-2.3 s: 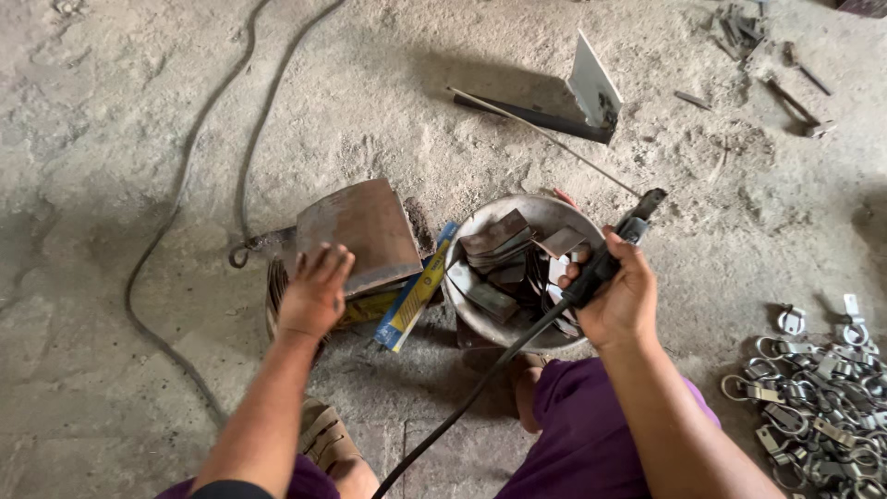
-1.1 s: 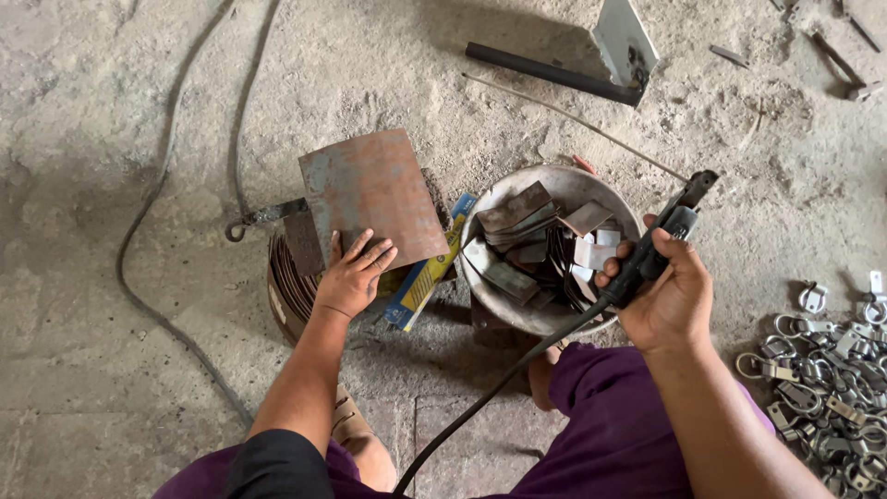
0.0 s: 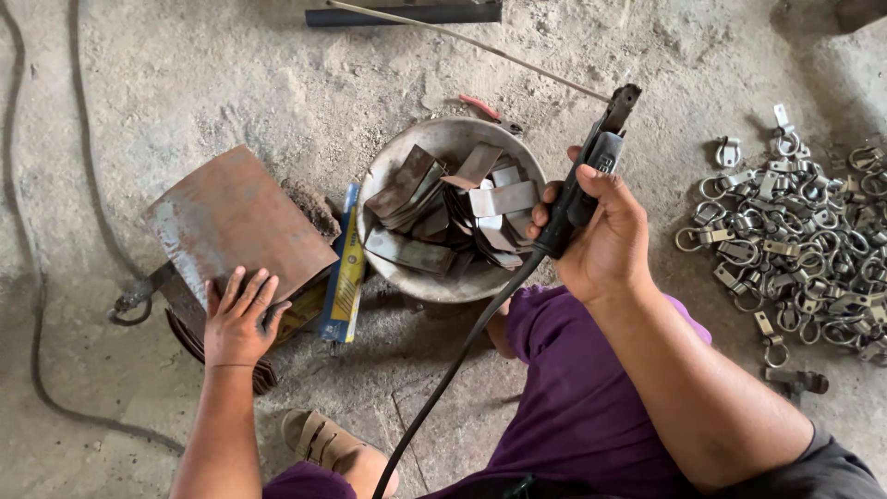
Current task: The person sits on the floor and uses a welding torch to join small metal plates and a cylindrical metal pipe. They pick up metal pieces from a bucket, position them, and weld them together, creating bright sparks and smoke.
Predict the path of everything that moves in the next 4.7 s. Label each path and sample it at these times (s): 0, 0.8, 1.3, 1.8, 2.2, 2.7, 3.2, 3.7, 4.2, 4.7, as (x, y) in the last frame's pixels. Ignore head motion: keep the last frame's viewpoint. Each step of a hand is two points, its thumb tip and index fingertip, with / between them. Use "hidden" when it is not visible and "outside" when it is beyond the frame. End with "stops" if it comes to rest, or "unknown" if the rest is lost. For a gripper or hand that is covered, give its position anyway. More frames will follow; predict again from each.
black welding electrode holder with rod: (588, 177) (600, 170) (576, 170) (456, 230) (431, 231) (429, 229) (422, 229) (418, 232) (385, 254) (337, 332)
small rectangular metal strip: hidden (411, 172) (288, 249) (276, 280) stops
left hand: (283, 305)/(276, 279) (455, 185)/(454, 183) (316, 295)/(299, 280) (301, 312)/(288, 299) (287, 301)/(285, 295) stops
right hand: (589, 175)/(573, 152) (598, 168)/(588, 148) (578, 155)/(569, 149) (437, 233)/(449, 223) (410, 236)/(425, 227) (407, 236)/(422, 222) (400, 245)/(418, 214) (396, 250)/(414, 222) (355, 298)/(383, 241) (327, 383)/(333, 310)

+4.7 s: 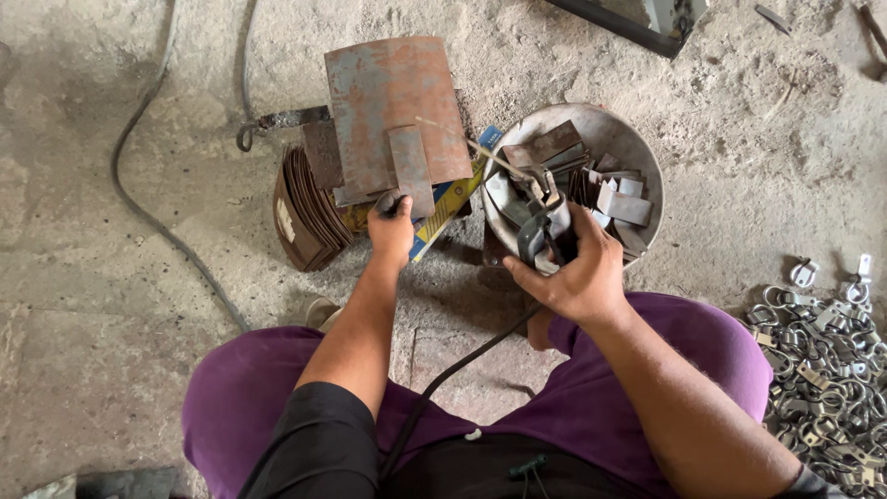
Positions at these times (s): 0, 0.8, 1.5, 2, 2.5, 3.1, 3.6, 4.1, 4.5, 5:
black welding electrode holder with rod: (545, 225) (514, 242) (507, 256) (518, 255) (558, 207) stops
left hand: (409, 198)/(406, 192) (410, 200)/(409, 195) (413, 201)/(411, 197) (409, 201)/(410, 198) (409, 204)/(406, 202) (406, 205)/(404, 201) (409, 206)/(407, 203) (408, 207)/(397, 213) (409, 210)/(391, 221) (408, 206)/(397, 210)
right hand: (511, 262)/(547, 206) (493, 273)/(522, 216) (489, 282)/(520, 230) (496, 273)/(515, 253) (518, 241)/(545, 213) (515, 242)/(543, 215) (514, 240)/(546, 210) stops

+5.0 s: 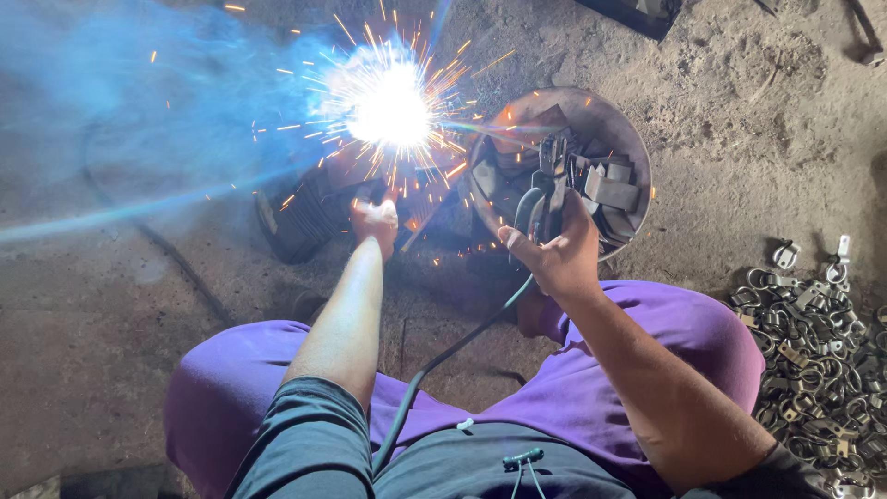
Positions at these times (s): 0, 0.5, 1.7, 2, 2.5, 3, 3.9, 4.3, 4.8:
black welding electrode holder with rod: (546, 193) (547, 193) (514, 186) (408, 304) (375, 325) (384, 327) (382, 309) stops
small rectangular metal strip: (398, 161) (399, 158) (401, 156) (411, 150) (415, 150) (423, 141) (417, 149) stops
left hand: (394, 189)/(382, 193) (397, 187)/(391, 186) (403, 185)/(402, 184) (417, 187)/(414, 200) (426, 181)/(429, 193) (439, 189)/(423, 205) (445, 198)/(430, 213) (449, 220)/(437, 223) (454, 220)/(437, 227)
right hand: (508, 231)/(535, 194) (508, 231)/(536, 204) (512, 233)/(518, 177) (434, 331)/(419, 275) (408, 348)/(383, 303) (411, 353)/(389, 319) (412, 337)/(390, 305) (406, 333)/(387, 301) (409, 328)/(391, 295)

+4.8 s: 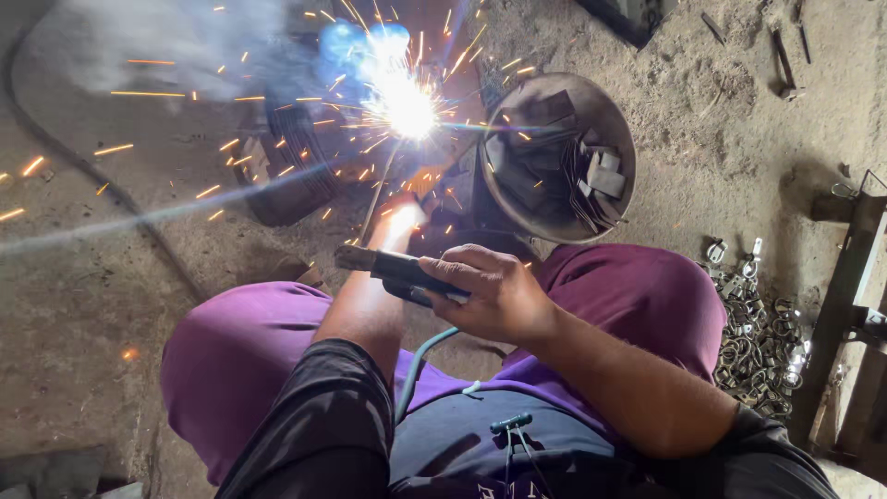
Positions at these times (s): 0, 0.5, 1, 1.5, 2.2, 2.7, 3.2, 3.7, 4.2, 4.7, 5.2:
black welding electrode holder with rod: (409, 273) (408, 269) (407, 268) (410, 266) (425, 262) (402, 240) (456, 258) (428, 248) (415, 230) stops
left hand: (435, 203)/(414, 208) (435, 202)/(415, 205) (437, 200)/(411, 207) (437, 201)/(412, 204) (444, 209)/(422, 203) (444, 329)/(442, 287) (447, 304)/(443, 280) (452, 304)/(438, 279) (452, 300)/(447, 283) stops
right hand: (431, 297)/(422, 261) (430, 295)/(422, 258) (429, 295)/(423, 259) (429, 290)/(424, 254) (428, 281)/(432, 244) (416, 266)/(409, 228) (456, 270)/(467, 234) (438, 271)/(442, 234) (425, 257)/(434, 223) (421, 254)/(429, 219) (418, 252)/(428, 217)

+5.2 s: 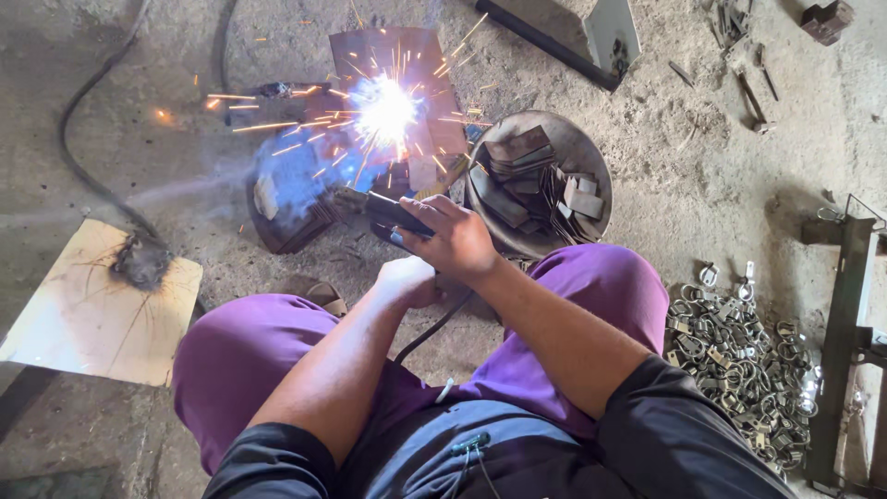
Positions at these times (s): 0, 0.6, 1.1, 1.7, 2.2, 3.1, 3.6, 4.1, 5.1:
left hand: (441, 299)/(441, 279) (430, 282)/(432, 240) (423, 285)/(418, 240) (426, 288)/(418, 240) (427, 278)/(425, 249) (426, 267)/(431, 252) (424, 284)/(431, 257) (426, 270)/(426, 247) (423, 282)/(426, 259)
right hand: (399, 236)/(404, 202) (397, 239)/(402, 205) (396, 240)/(400, 209) (396, 238)/(401, 204) (396, 241)/(399, 210) (399, 253)/(403, 224) (397, 255)/(399, 228) (396, 253)/(400, 222) (397, 251)/(402, 220)

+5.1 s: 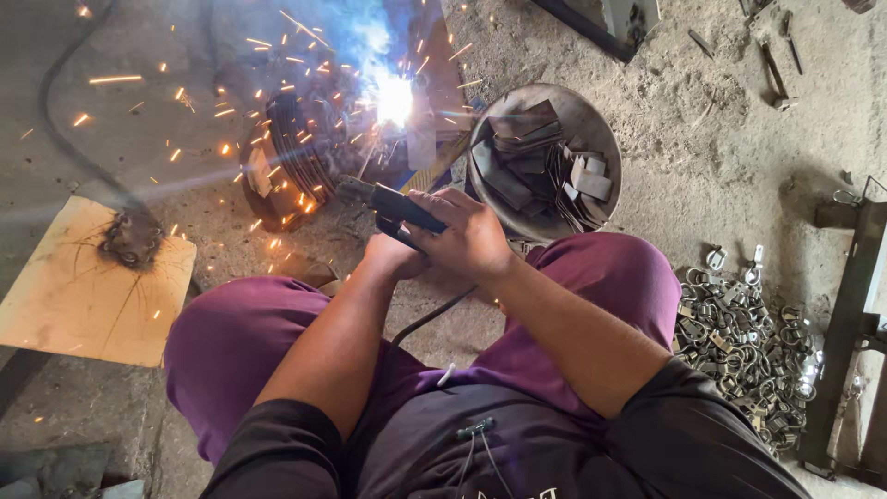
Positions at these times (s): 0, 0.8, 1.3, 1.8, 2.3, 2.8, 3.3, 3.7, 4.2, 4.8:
black welding electrode holder with rod: (396, 207) (399, 202) (544, 184) (521, 168) (512, 165) stops
left hand: (433, 258)/(437, 235) (439, 259)/(438, 230) (426, 264)/(419, 229) (414, 271)/(410, 236) (403, 267)/(402, 242) (414, 269)/(407, 235) (409, 267)/(402, 236) (400, 260)/(397, 238) (408, 264)/(402, 235) (400, 245)/(378, 228)
right hand: (407, 229)/(413, 196) (409, 225)/(418, 187) (541, 166)/(542, 167) (486, 193)/(528, 158) (477, 189)/(510, 159) (479, 185)/(509, 158) (478, 184)/(508, 156) (479, 186)/(506, 157) (477, 187)/(506, 156) (476, 192)/(512, 160)

